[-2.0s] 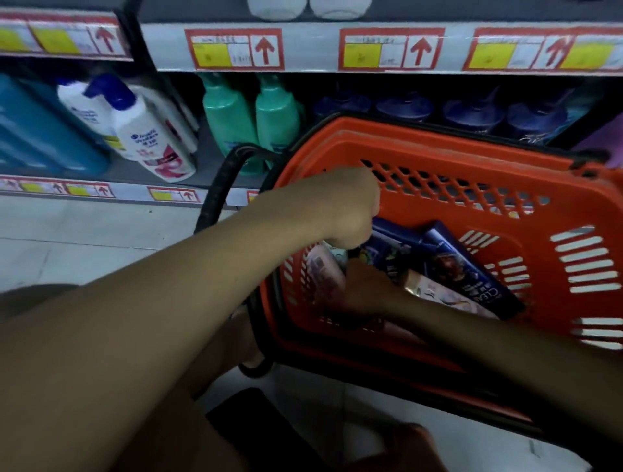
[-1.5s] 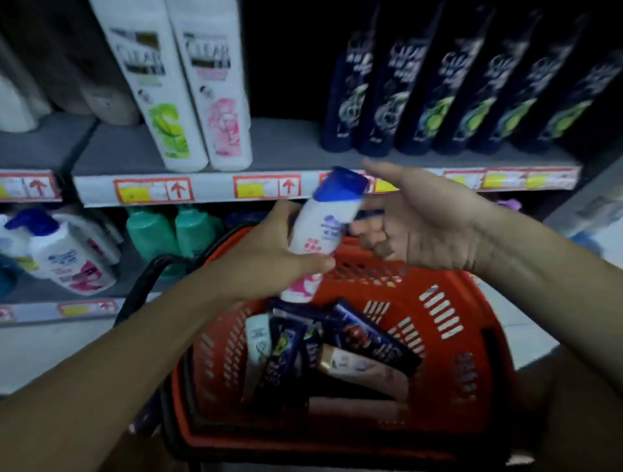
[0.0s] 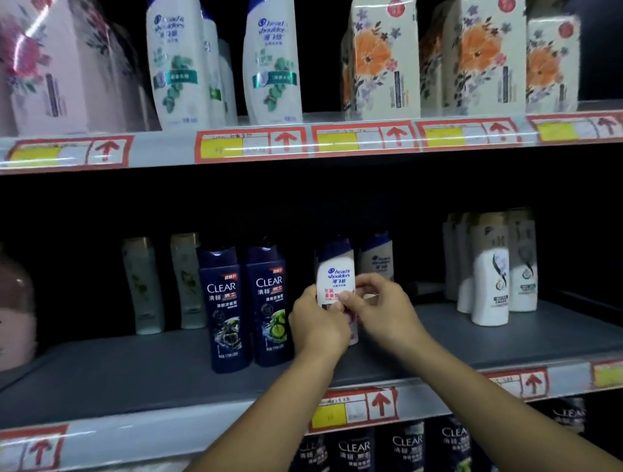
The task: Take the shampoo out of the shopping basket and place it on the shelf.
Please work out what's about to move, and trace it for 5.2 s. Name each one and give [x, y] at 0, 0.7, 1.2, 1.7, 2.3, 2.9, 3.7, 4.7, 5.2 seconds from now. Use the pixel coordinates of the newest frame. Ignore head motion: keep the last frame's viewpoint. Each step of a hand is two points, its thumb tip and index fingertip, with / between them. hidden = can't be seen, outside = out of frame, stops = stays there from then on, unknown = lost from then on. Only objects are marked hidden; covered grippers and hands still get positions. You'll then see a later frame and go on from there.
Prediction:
white shampoo bottle with gold cap: outside outside outside outside outside [614, 291] [543, 257] hidden hidden
left hand: [336, 300]/[333, 289] outside outside outside outside outside/[605, 295] [558, 264]/[553, 280] outside outside
right hand: [343, 295]/[348, 287] outside outside outside outside outside [546, 263]/[548, 248] outside outside

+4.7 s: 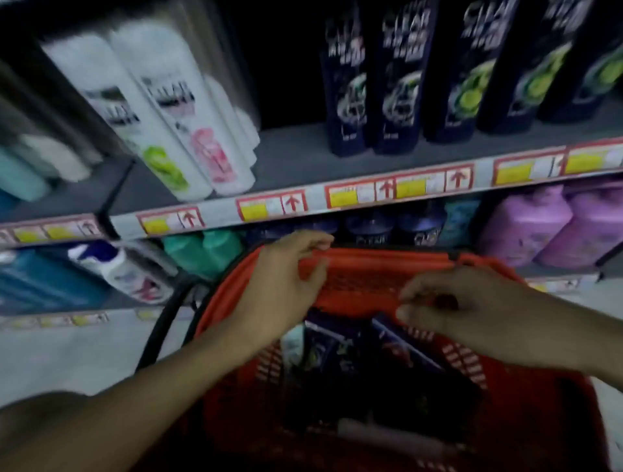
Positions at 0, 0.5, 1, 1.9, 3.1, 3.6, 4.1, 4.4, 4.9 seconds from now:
navy Clear bottle with red fruit label: [419, 355] [419, 355] [426, 360] [351, 265] [332, 207] [309, 106] [309, 106] [306, 101] [306, 101]
left hand: [322, 266]/[332, 245] [293, 352]/[309, 335] [310, 368]/[335, 337] [366, 314]/[348, 269] [314, 258]/[307, 216] [281, 140]/[266, 101] [278, 121]/[281, 110] [273, 159]/[249, 125] [294, 333]/[295, 308]
right hand: [392, 318]/[400, 318] [404, 368]/[398, 340] [398, 367]/[406, 361] [345, 262]/[356, 240] [304, 225]/[311, 182] [279, 88]/[299, 50] [273, 112]/[306, 59] [284, 135]/[305, 116] [375, 347]/[383, 341]

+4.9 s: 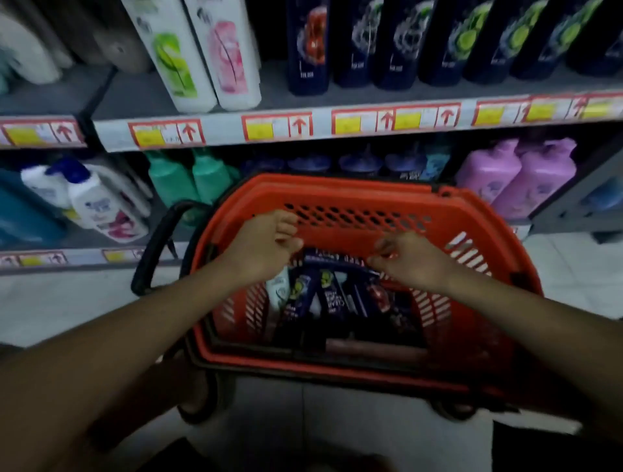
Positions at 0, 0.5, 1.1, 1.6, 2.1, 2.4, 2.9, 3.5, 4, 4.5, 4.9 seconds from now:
navy Clear bottle with red fruit label: [391, 309] [385, 311] [396, 283] [403, 154] [329, 6] [320, 17] [317, 24] [317, 19] [314, 18] [308, 49] [308, 49]
left hand: [297, 246]/[296, 227] [307, 305]/[309, 283] [353, 274]/[366, 234] [396, 218]/[396, 158] [311, 59]/[314, 5] [308, 47]/[307, 9] [307, 53]/[308, 11] [306, 40]/outside [316, 40]/outside [314, 98]/[284, 44] [309, 246]/[298, 208]
right hand: [368, 261]/[373, 259] [390, 329]/[388, 317] [413, 294]/[421, 276] [392, 144]/[390, 83] [309, 38]/[345, 4] [310, 23]/[331, 2] [311, 26]/[326, 8] [308, 15]/[326, 4] [327, 2]/[343, 2] [363, 65]/[367, 78] [343, 238]/[356, 236]

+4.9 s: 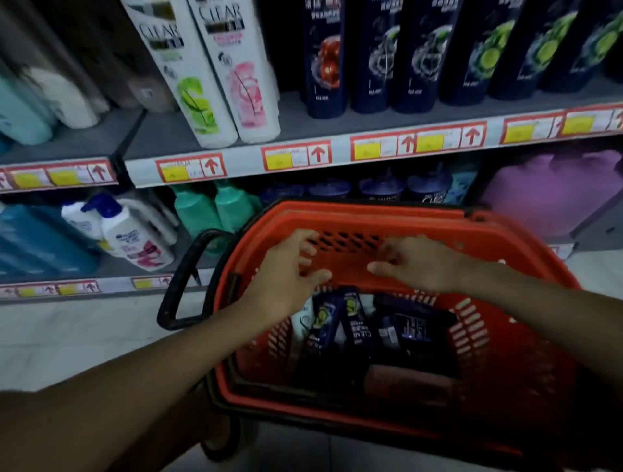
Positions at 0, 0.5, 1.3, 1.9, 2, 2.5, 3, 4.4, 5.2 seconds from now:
small navy Clear bottle with lime label: [321, 331] [321, 331] [354, 294] [432, 180] [433, 185] [499, 18] hidden outside outside
left hand: [331, 274]/[319, 235] [321, 351]/[312, 321] [321, 285]/[319, 267] [415, 216]/[406, 179] [417, 216]/[401, 176] [433, 123]/[432, 52] unknown
right hand: [366, 264]/[380, 261] [364, 315]/[378, 312] [366, 315]/[373, 279] [411, 222]/[405, 213] [412, 232]/[402, 217] [425, 152]/[449, 79] unknown

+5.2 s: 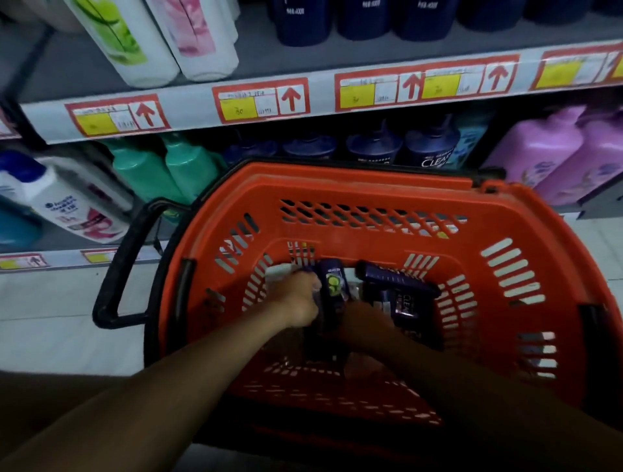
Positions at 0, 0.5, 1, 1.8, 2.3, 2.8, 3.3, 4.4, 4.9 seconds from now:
small navy Clear bottle with lime label: [333, 302] [383, 239] hidden hidden hidden hidden hidden hidden hidden
small navy Clear bottle with lime label: [401, 307] hidden hidden hidden hidden hidden hidden [396, 310] [403, 213]
left hand: [310, 305]/[319, 288] [403, 296]/[440, 259] unknown
right hand: [320, 326]/[334, 323] [426, 287]/[427, 260] unknown

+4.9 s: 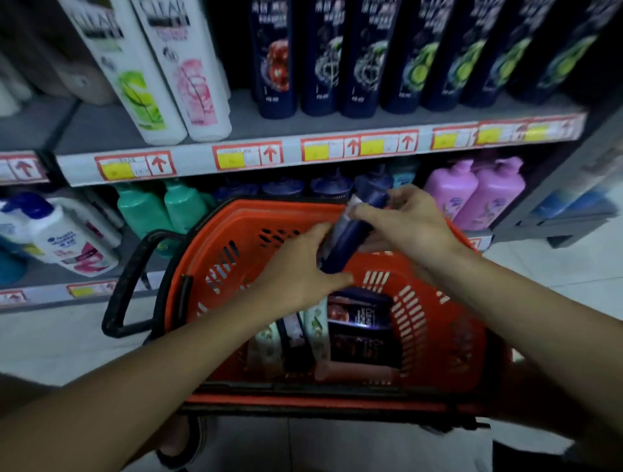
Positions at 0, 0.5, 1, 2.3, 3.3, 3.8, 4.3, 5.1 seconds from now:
small navy Clear bottle with lime label: [350, 226] [306, 202] [314, 94] outside outside hidden hidden hidden
small navy Clear shampoo bottle: [358, 297] [358, 297] [358, 297] [358, 297] [358, 297] [358, 297] [346, 296] [309, 201]
left hand: [353, 277]/[346, 232] [305, 199]/[332, 189] [310, 123]/[294, 95] outside [296, 168]/[295, 156] [297, 273]/[297, 260] [309, 286]/[313, 272] [332, 186]/[338, 214]
right hand: [346, 207]/[365, 202] [352, 176]/[322, 95] [373, 72]/[317, 140] outside [343, 170]/[348, 174] [366, 276]/[369, 267] [332, 304]/[344, 280] [342, 153]/[332, 122]

